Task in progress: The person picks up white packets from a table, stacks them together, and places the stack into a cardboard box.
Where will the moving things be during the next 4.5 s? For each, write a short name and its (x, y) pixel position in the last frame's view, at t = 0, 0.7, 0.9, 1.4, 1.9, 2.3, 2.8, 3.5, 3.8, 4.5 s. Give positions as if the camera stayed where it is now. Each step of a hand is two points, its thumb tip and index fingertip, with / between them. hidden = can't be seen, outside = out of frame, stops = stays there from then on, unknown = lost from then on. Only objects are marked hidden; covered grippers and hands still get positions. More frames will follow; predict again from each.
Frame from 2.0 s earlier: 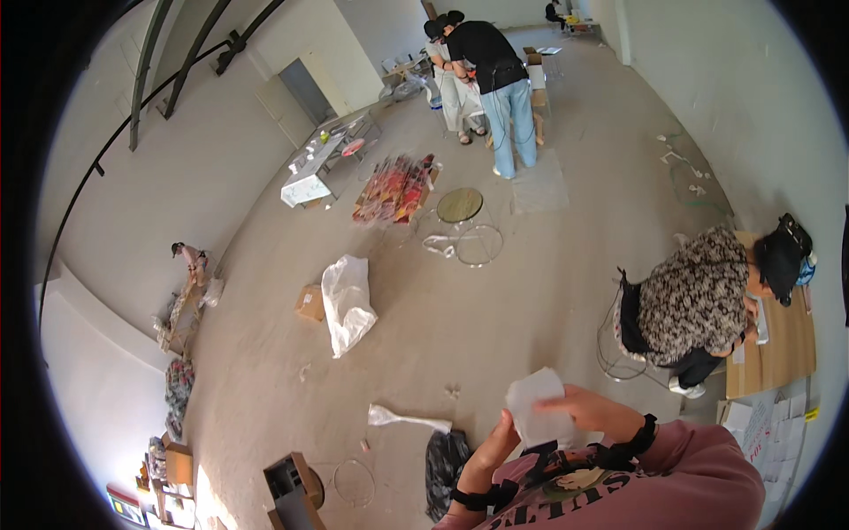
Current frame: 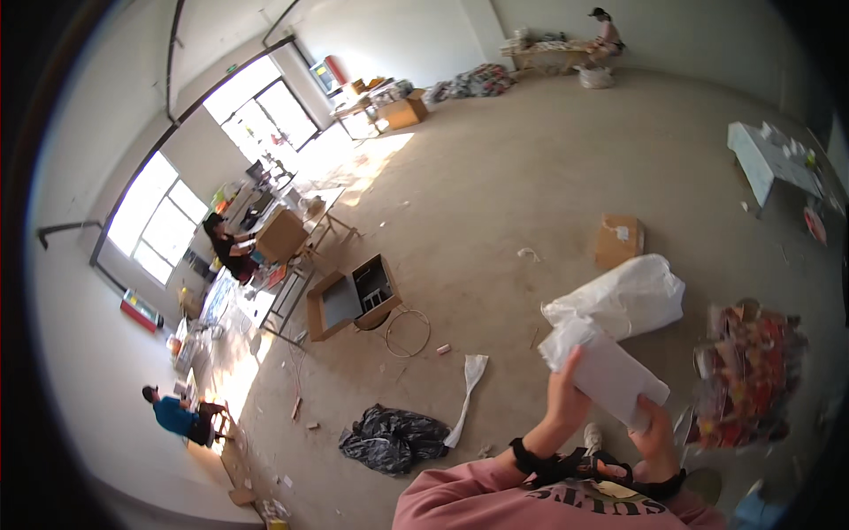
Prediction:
folded white wrapping sheet: (604, 372) (493, 263) (488, 220) (496, 143) (545, 113) (597, 93) (650, 84) (735, 108) hidden hidden
left hand: (577, 351)/(588, 338) (456, 273)/(459, 273) (452, 223)/(457, 225) (471, 143)/(473, 146) (526, 109)/(528, 111) (589, 85)/(581, 86) (638, 79)/(642, 82) (730, 106)/(732, 113) (759, 123)/(761, 130) (815, 162)/(813, 169)
right hand: (643, 399)/(640, 383) (527, 249)/(526, 248) (521, 211)/(521, 211) (522, 135)/(522, 138) (560, 112)/(562, 117) (606, 98)/(609, 105) (660, 85)/(662, 89) (735, 104)/(737, 108) (767, 120)/(768, 125) (820, 166)/(821, 171)

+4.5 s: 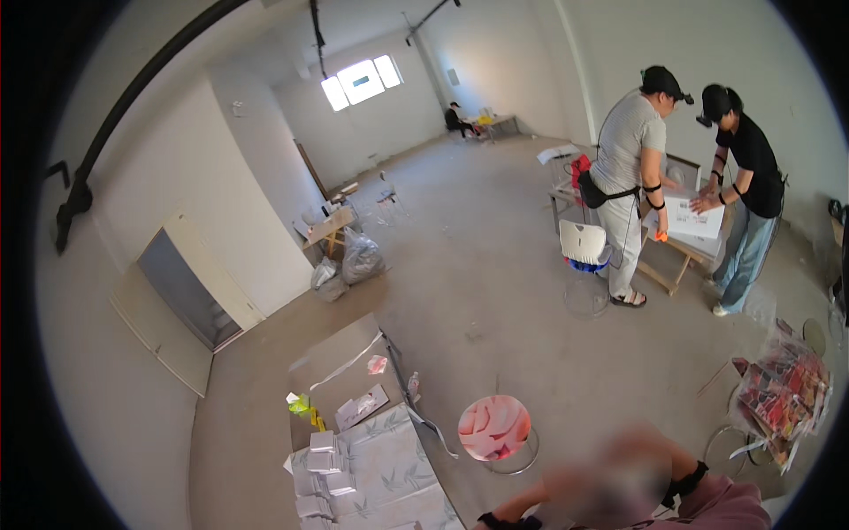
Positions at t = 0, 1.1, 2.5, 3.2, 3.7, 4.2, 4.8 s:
folded white wrapping sheet: hidden (513, 239) (513, 204) (516, 204) (458, 197) (427, 191) (417, 169)
open white cardboard box: (691, 217) (691, 217) (722, 229) (731, 247) (604, 322) (565, 274) (531, 241)
left hand: (595, 479)/(595, 481) (510, 254)/(510, 260) (513, 209)/(516, 212) (515, 207)/(518, 213) (458, 201)/(461, 205) (424, 192)/(425, 196) (417, 171)/(419, 174)
right hand: (606, 459)/(604, 455) (524, 228)/(516, 235) (692, 220)/(701, 200) (677, 250)/(681, 249) (597, 276)/(600, 277) (538, 237)/(541, 238) (510, 214)/(512, 215)

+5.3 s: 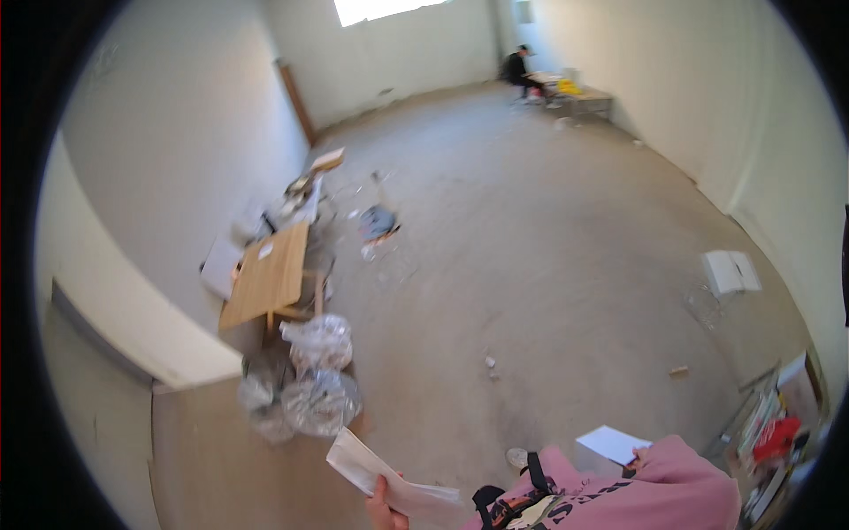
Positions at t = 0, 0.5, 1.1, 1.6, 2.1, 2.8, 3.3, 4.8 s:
folded white wrapping sheet: (391, 486) outside outside outside outside outside stops
open white cardboard box: (614, 445) (519, 402) (367, 512) outside outside outside outside hidden
left hand: (387, 481)/(384, 473) outside outside outside outside outside outside outside
right hand: (631, 445)/(631, 446) (532, 393)/(535, 395) (354, 511)/(365, 513) outside outside outside outside unknown

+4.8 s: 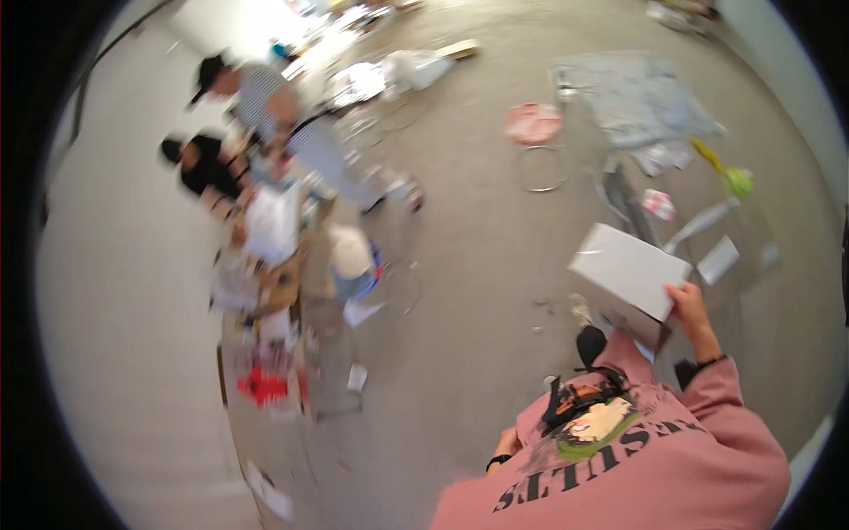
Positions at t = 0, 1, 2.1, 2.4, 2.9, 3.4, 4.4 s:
open white cardboard box: (630, 281) (702, 174) stops
stack of white packets: (678, 116) (678, 116) (678, 116) (680, 121) (683, 120) (682, 125) (684, 136)
left hand: (520, 427)/(525, 429) (490, 244)/(494, 251) (642, 94)/(642, 96) (661, 103)/(661, 104) (668, 106)/(671, 107) (669, 108)/(668, 116) (672, 118)/(667, 128)
right hand: (668, 287)/(665, 290) (686, 178)/(686, 180) (674, 105)/(679, 113) (687, 111)/(688, 124) (692, 115)/(691, 126) (693, 114)/(689, 130) (695, 124)/(690, 139)

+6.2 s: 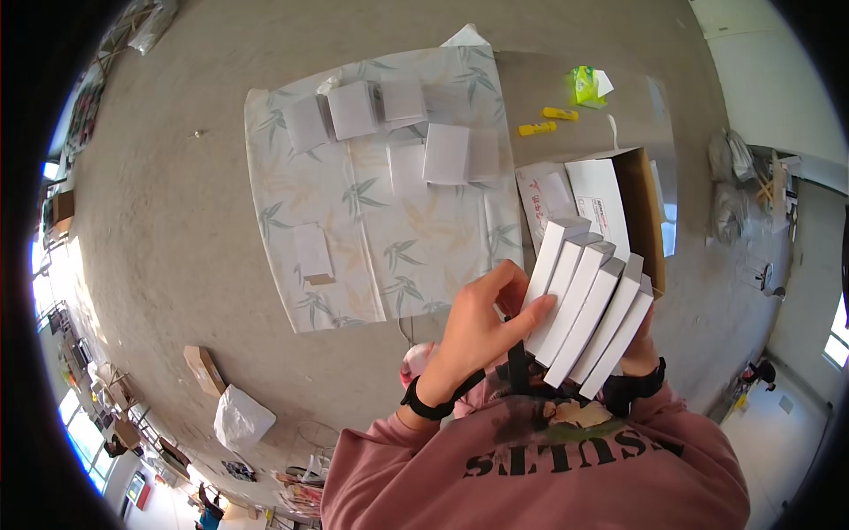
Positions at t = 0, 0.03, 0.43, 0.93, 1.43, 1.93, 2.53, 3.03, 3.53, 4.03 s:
stack of white packets: (588, 307) (589, 308) (601, 313) (603, 305) (561, 280) (493, 245) (490, 235) stops
stack of white packets: (447, 154) (447, 154) (447, 154) (447, 154) (447, 154) (447, 154) (447, 154) (459, 151) (478, 161) (478, 156)
left hand: (548, 301)/(523, 299) (550, 301)/(522, 300) (562, 311)/(536, 303) (573, 329)/(540, 289) (537, 299)/(507, 268) (487, 263)/(474, 245) (447, 224)/(433, 226) (448, 167)/(437, 162) (481, 189)/(462, 170) (465, 183)/(457, 163)
right hand: (651, 299)/(597, 262) (652, 299)/(598, 263) (659, 306)/(609, 276) (651, 302)/(608, 277) (589, 277)/(568, 263) (501, 241)/(497, 236) (512, 221)/(525, 203) (464, 159)/(469, 161) (497, 172)/(485, 173) (501, 166)/(486, 165)

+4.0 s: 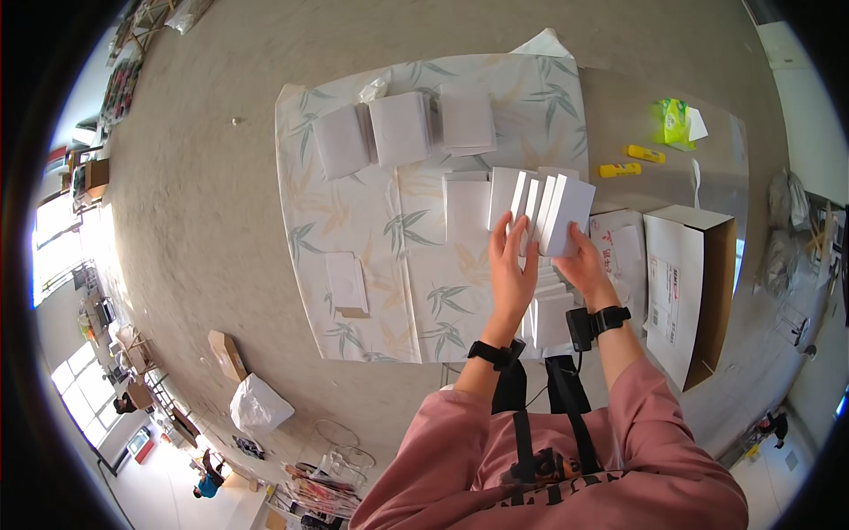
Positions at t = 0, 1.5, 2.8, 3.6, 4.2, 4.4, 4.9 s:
stack of white packets: (549, 313) (539, 307) (568, 404) (545, 523) outside outside (624, 525)
stack of white packets: (553, 215) (563, 323) (598, 419) (550, 528) outside outside (623, 529)
left hand: (532, 244)/(526, 219) (517, 318)/(512, 310) (556, 406)/(573, 398) (549, 522)/(543, 519) outside (586, 527)/(575, 527) (632, 519)/(622, 519)
right hand: (576, 223)/(557, 216) (599, 310)/(586, 308) (587, 375)/(574, 384) (535, 521)/(539, 517) outside outside (620, 524)/(622, 520)

